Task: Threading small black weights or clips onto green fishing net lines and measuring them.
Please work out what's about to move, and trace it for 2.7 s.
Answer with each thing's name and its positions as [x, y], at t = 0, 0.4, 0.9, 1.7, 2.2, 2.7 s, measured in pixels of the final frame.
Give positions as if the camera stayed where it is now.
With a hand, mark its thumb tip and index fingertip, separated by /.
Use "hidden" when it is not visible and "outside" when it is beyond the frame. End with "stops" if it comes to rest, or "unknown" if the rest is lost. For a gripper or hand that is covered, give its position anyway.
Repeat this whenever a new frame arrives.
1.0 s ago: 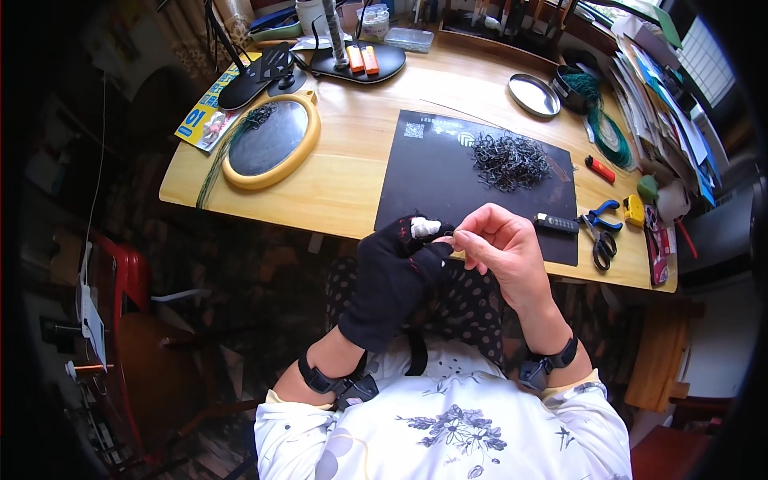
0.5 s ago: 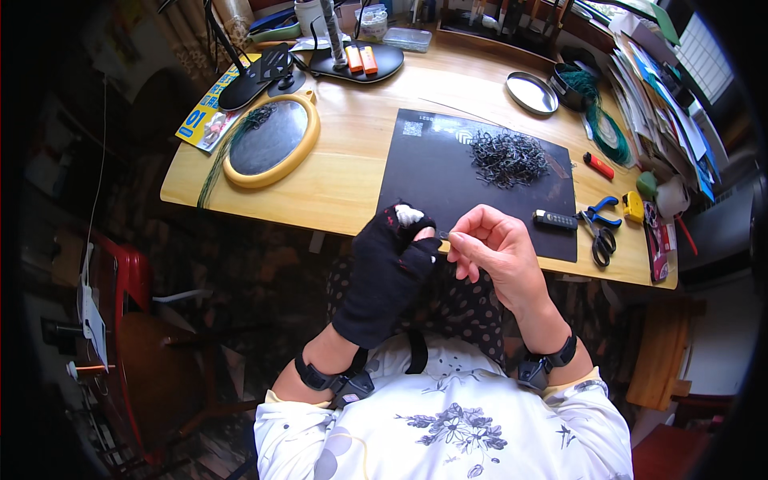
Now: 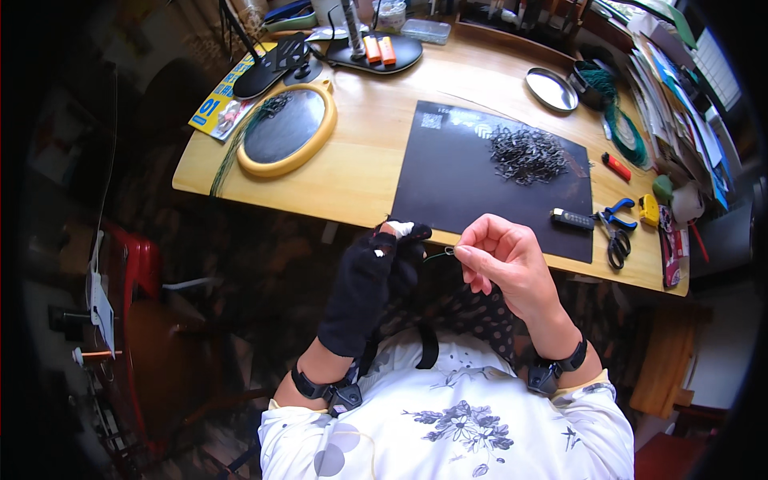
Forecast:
small black metal hook: [449, 251] [415, 280] [416, 282] [412, 282] [412, 289] hidden
short green fishing line: [434, 256] [405, 284] [405, 280] [411, 287] [411, 291] [406, 285]
left hand: [392, 228]/[419, 236] [389, 284]/[400, 284] [389, 274]/[392, 278] [398, 290]/[400, 288] [406, 291]/[405, 284] [402, 282]/[401, 283]
right hand: [458, 249]/[463, 251] [422, 279]/[429, 278] [423, 282]/[428, 282] [419, 280]/[419, 286] [420, 287]/[420, 293] [416, 287]/[411, 288]

